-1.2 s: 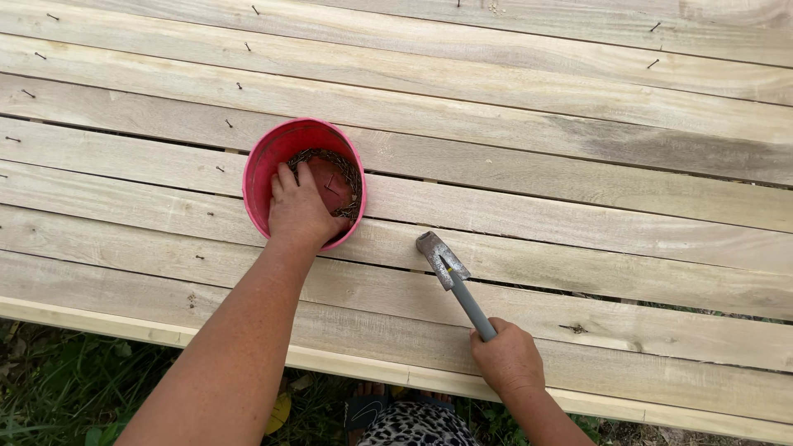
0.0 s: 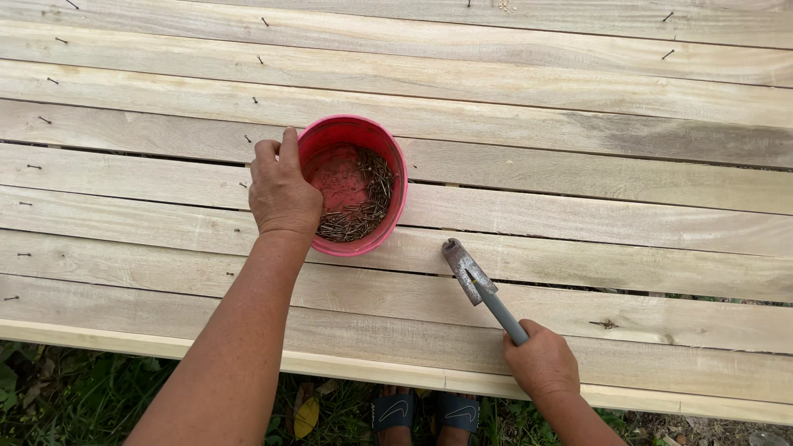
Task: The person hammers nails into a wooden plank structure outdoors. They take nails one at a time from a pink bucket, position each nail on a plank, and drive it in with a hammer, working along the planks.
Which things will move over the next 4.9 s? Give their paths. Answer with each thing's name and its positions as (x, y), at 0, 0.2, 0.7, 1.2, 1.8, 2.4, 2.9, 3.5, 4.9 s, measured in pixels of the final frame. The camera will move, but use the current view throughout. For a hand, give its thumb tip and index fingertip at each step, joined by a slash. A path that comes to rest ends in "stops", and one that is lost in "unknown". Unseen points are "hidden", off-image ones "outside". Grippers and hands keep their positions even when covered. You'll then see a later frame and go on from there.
pink plastic bucket: (346, 186) (332, 179) stops
claw hammer with gray and yellow handle: (486, 291) (486, 293) (486, 294) (489, 293) (487, 288) (489, 287) (489, 284) (499, 299) (491, 335)
small metal nail: hidden hidden hidden hidden hidden (346, 195) (356, 199) (425, 260) (440, 283)
left hand: (304, 186)/(292, 132) (339, 196)/(337, 151) (371, 189)/(377, 167) (350, 191)/(351, 185) (346, 210)/(348, 185) (349, 204)/(344, 201) (347, 198)/(348, 197) (427, 265)/(429, 264) (441, 288)/(442, 290)
right hand: (508, 333)/(512, 347) (507, 335)/(512, 348) (508, 336)/(514, 351) (511, 335)/(515, 348) (508, 331)/(514, 344) (508, 329)/(512, 342) (508, 327)/(512, 337) (501, 357)/(513, 366) (499, 385)/(510, 383)

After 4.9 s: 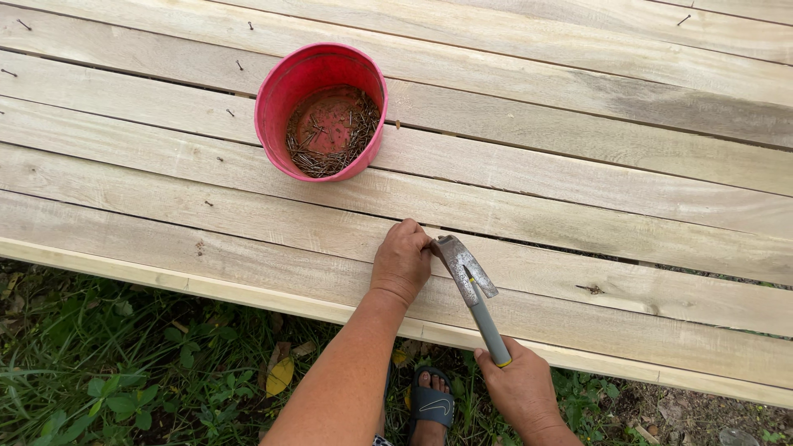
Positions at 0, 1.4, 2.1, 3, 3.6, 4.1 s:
claw hammer with gray and yellow handle: (475, 301) (488, 293) (491, 291) (475, 279) (485, 276) (480, 275)
left hand: (428, 249)/(429, 250) (430, 243)/(429, 239) (435, 246)/(432, 245) (412, 245)/(413, 243) (345, 154)/(348, 128) (352, 157)/(356, 141)
right hand: (479, 350)/(490, 351) (481, 350)/(489, 354) (479, 344)/(488, 352) (477, 342)/(491, 351) (481, 338)/(493, 346) (476, 332)/(488, 337)

